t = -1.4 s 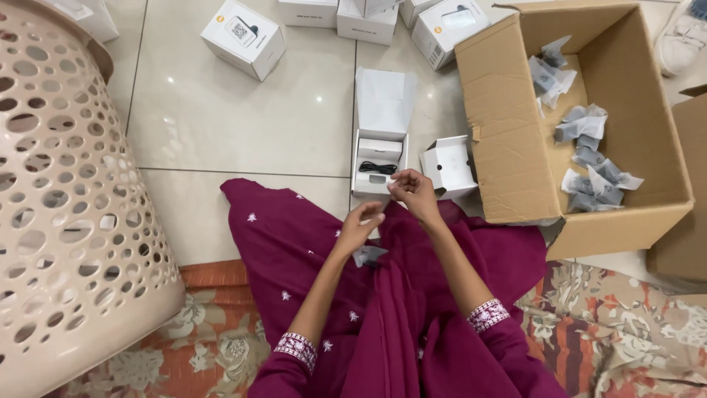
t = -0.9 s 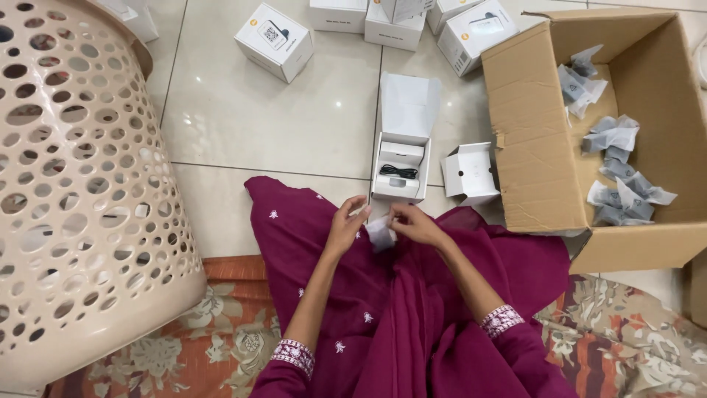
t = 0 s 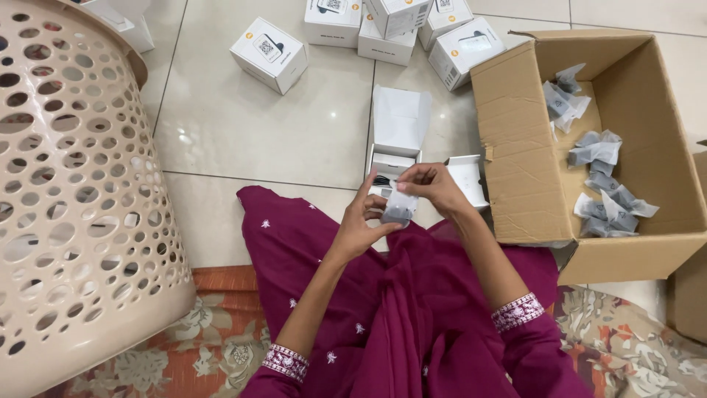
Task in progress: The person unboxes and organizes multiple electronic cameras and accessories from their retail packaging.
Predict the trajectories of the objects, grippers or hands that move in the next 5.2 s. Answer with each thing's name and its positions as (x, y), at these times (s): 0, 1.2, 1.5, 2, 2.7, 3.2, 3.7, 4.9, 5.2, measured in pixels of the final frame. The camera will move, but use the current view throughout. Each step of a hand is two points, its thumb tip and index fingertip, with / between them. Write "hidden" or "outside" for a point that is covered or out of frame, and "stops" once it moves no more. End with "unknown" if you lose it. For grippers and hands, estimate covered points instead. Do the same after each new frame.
white cardboard insert: (467, 182) (467, 182) (467, 182) (467, 182) (467, 182) (453, 190) (437, 196) (402, 154) (402, 153)
plastic-wrapped power adapter: (399, 207) (390, 177) (389, 170) (386, 166) (390, 159) (372, 156) (372, 156) hidden hidden
left hand: (401, 224)/(385, 183) (372, 180)/(380, 156) (375, 177)/(377, 168) (374, 178)/(377, 173) (374, 171)/(378, 155) (433, 168)/(462, 155) (409, 181)/(428, 164) (382, 163)/(374, 127) (394, 160)/(383, 121)
right hand: (402, 184)/(399, 180) (395, 184)/(391, 164) (395, 180)/(393, 158) (401, 173)/(393, 155) (399, 168)/(397, 167) (434, 217)/(461, 203) (418, 220)/(450, 193) (424, 164)/(423, 123) (416, 174)/(419, 126)

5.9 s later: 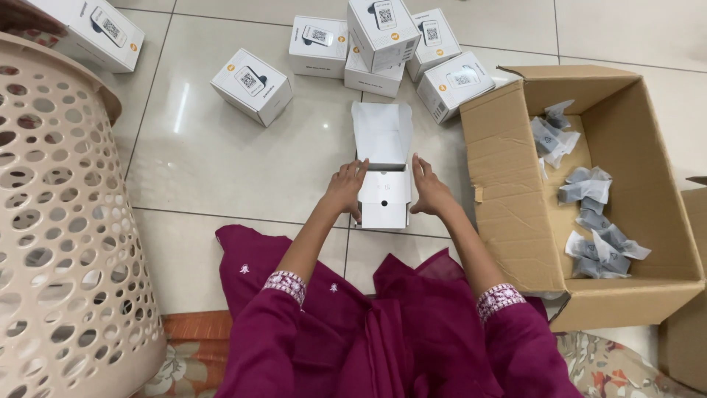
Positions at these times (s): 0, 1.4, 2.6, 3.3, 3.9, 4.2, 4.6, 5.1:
white retail camera box: (383, 193) (377, 192) (381, 189) (376, 211) (372, 217) (380, 214) (369, 218) (370, 218)
left hand: (356, 222)/(364, 161) (360, 208)/(357, 169) (364, 149)/(354, 148) (348, 212)/(341, 194) (352, 216)/(343, 198) (348, 215)/(344, 197) (351, 212)/(346, 199) (348, 233)/(338, 197)
right hand: (412, 213)/(417, 154) (393, 208)/(394, 192) (401, 146)/(411, 139) (402, 212)/(405, 209) (393, 221)/(395, 215) (395, 222)/(395, 215) (396, 221)/(398, 218) (390, 226)/(399, 213)

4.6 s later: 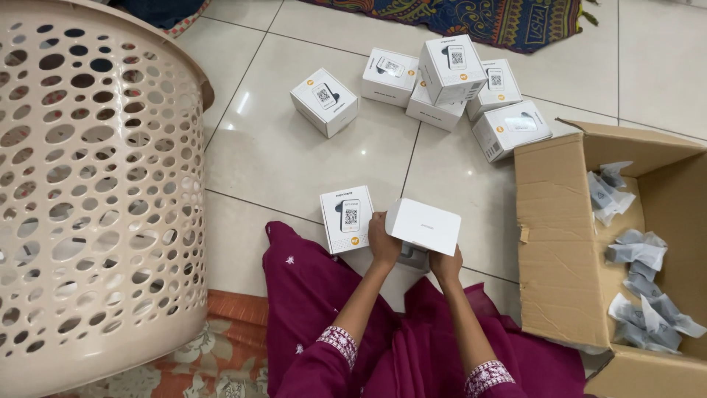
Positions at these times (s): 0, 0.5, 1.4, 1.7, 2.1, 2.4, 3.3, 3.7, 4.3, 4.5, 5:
white retail camera box: (422, 232) (421, 233) (421, 236) (435, 234) (447, 214) (448, 209) (447, 208) (444, 209) (439, 207) (458, 203) outside
left hand: (397, 227)/(394, 214) (390, 247)/(386, 211) (394, 259)/(385, 233) (412, 217)/(403, 226) (426, 198)/(409, 184) (426, 199)/(406, 176) (437, 231)/(408, 170) (420, 223)/(425, 179) (422, 201)/(405, 189) (429, 180)/(409, 179) outside
right hand: (435, 244)/(437, 242) (428, 248)/(438, 237) (432, 273)/(443, 245) (473, 221)/(463, 216) (482, 196)/(475, 186) (475, 205)/(468, 186) (470, 196)/(470, 180) (462, 202)/(474, 181) (459, 207)/(468, 197) (474, 216)/(483, 198) outside

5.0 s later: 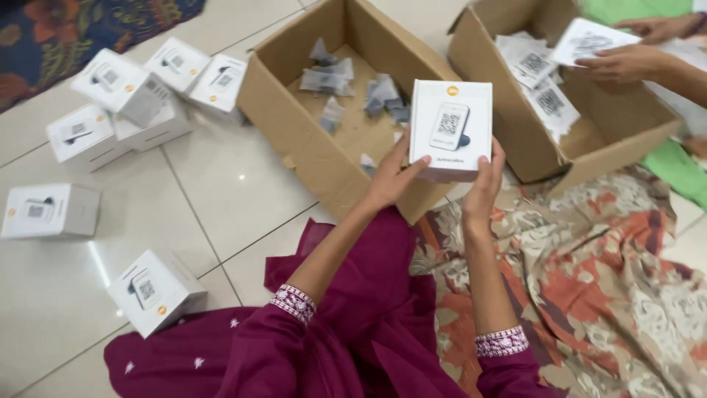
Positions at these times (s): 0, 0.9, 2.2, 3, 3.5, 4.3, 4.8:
white retail camera box: (451, 129) (480, 246) hidden hidden hidden hidden hidden
white retail camera box: (157, 293) (162, 285) (207, 247) (196, 242) (192, 248) (204, 235) (206, 236)
left hand: (427, 158)/(412, 124) (171, 257)/(151, 252) (178, 246)/(214, 231) (221, 257)/(189, 262) (252, 251)/(227, 240) (217, 260)/(202, 251) (206, 260)/(197, 248)
right hand: (482, 158)/(485, 138) (225, 270)/(228, 241) (245, 264)/(194, 252) (206, 242)/(212, 241) (198, 246)/(206, 242) (212, 200)/(190, 189) (237, 247)/(211, 215)

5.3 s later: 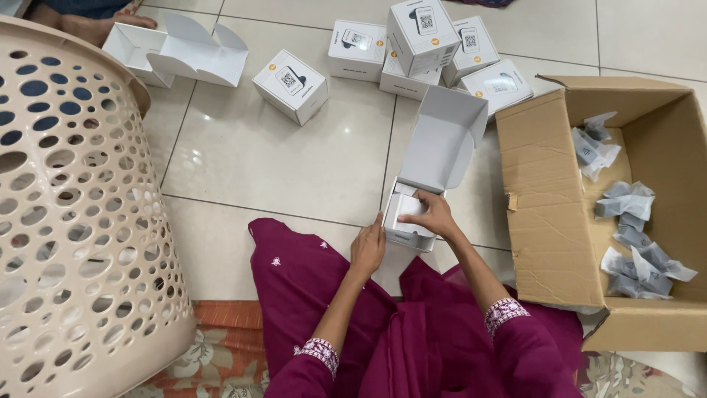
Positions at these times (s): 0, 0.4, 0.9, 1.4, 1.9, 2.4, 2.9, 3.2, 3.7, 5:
white retail camera box: (411, 216) (405, 225) (395, 209) (394, 204) (395, 211) stops
white cardboard insert: (412, 213) (460, 206) (473, 234) stops
plastic-wrapped power adapter: hidden hidden (632, 202) (632, 202) (632, 202) (577, 186) (549, 188) (615, 186) (397, 163) (397, 217)
coiled black cable: hidden hidden hidden hidden hidden (555, 222) (600, 219) (697, 197) (436, 184) (420, 228)
plastic-wrapped power adapter: hidden hidden hidden hidden (632, 200) (563, 191) (556, 203) (603, 227) stops
left hand: (384, 229)/(380, 212) (376, 230)/(370, 219) (386, 230)/(384, 220) (401, 225)/(396, 225) (586, 244)/(587, 234) (538, 228)/(541, 215) (527, 206)/(531, 204) (602, 204)/(600, 186) (400, 173)/(397, 156) (401, 227)/(400, 217)
right hand: (399, 221)/(412, 207) (489, 197)/(474, 191) (422, 219)/(424, 214) (406, 224)/(411, 217) (634, 255)/(636, 253) (574, 222)/(571, 217) (597, 229)/(598, 220) (647, 199)/(657, 193) (427, 193)/(428, 177) (425, 234)/(429, 199)

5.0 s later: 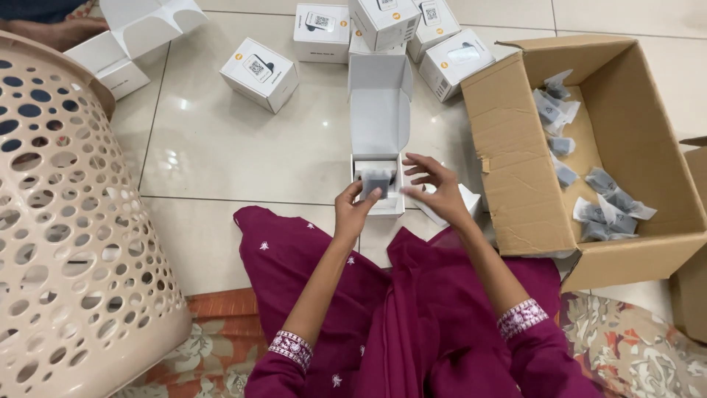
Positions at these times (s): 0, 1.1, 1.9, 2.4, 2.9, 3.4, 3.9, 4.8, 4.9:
white cardboard insert: (455, 203) (455, 203) (455, 203) (455, 203) (455, 203) (455, 203) (444, 210) (381, 169) (383, 171)
plastic-wrapped power adapter: (374, 182) (379, 186) (375, 180) (374, 181) (374, 178) (374, 175) (360, 171) hidden hidden
left hand: (379, 190)/(378, 182) (360, 194)/(364, 170) (360, 198)/(363, 191) (357, 199)/(362, 191) (359, 189)/(361, 169) (362, 181)/(362, 160) (425, 195)/(446, 178) (361, 187)/(368, 138) (362, 187)/(369, 137)
right hand: (401, 193)/(402, 160) (382, 199)/(377, 175) (383, 186)/(377, 166) (386, 187)/(376, 171) (379, 187)/(374, 168) (378, 180)/(379, 171) (454, 232)/(456, 194) (404, 184)/(395, 136) (403, 186)/(394, 144)

